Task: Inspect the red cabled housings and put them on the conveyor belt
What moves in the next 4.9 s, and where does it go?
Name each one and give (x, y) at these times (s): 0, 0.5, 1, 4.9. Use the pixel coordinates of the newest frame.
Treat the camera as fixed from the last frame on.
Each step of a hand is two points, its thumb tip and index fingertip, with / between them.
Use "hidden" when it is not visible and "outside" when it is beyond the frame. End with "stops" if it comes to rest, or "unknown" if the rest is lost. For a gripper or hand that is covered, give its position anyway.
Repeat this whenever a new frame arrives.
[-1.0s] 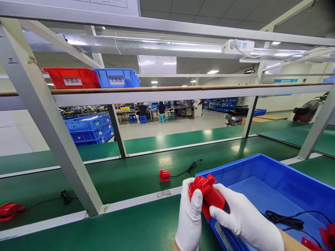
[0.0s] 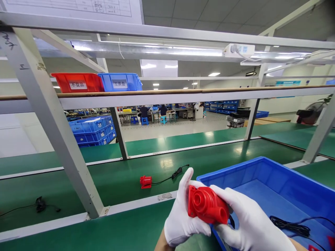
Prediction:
left hand: (205, 238)/(190, 171) (205, 234)/(193, 171) (208, 210)/(189, 180) (271, 157)/(262, 159)
right hand: (215, 218)/(209, 190) (224, 233)/(225, 210) (228, 222)/(221, 215) (264, 146)/(262, 163)

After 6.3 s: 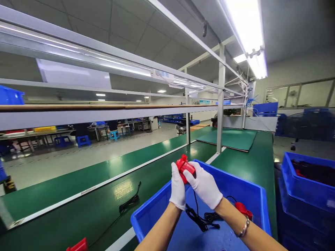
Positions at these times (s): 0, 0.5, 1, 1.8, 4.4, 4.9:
red housing with black cable: (185, 169) (179, 170) (179, 176) (187, 175) (115, 226) (115, 226)
red housing with black cable: outside outside outside outside outside (207, 248)
left hand: (174, 163)/(187, 166) (169, 163)/(179, 163) (164, 168)/(180, 166) (170, 166)/(186, 164) (124, 225)/(122, 232) unknown
right hand: (186, 171)/(187, 165) (191, 174)/(185, 164) (187, 186)/(187, 166) (187, 188)/(198, 195) (179, 197)/(185, 192) unknown

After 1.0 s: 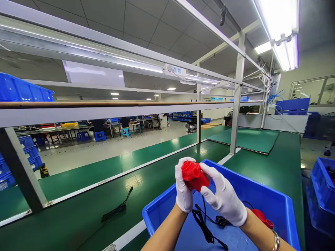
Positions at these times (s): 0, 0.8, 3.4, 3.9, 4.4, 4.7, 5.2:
red housing with black cable: (194, 176) (201, 175) outside stops
red housing with black cable: outside outside outside outside (189, 224) (172, 207) (157, 220)
left hand: (176, 166)/(193, 164) (183, 164)/(199, 162) (136, 217)/(134, 223) unknown
right hand: (201, 186)/(200, 165) (201, 189)/(213, 197) (190, 195)/(196, 192) unknown

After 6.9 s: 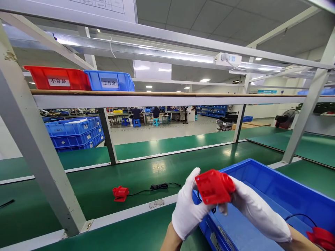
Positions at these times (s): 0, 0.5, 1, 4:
red housing with black cable: (215, 187) (236, 124) (215, 155) (179, 182)
left hand: (215, 201)/(196, 170) (178, 179)/(177, 175) (179, 187)/(180, 185) (199, 177)/(209, 180)
right hand: (233, 182)/(219, 196) (240, 120)/(242, 127) (210, 152)/(213, 151) (220, 183)/(221, 194)

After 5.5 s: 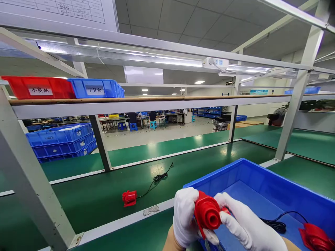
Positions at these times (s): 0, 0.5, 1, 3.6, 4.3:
red housing with black cable: (207, 212) (212, 203) (230, 145) (176, 194) (176, 194)
red housing with black cable: (316, 238) (316, 238) (316, 238) (224, 220) (210, 227)
left hand: (191, 217)/(186, 200) (211, 215)/(185, 181) (130, 190)/(131, 175) unknown
right hand: (219, 213)/(216, 218) (232, 195)/(220, 205) (238, 135)/(238, 150) (226, 194)/(230, 209) (237, 239)/(234, 248)

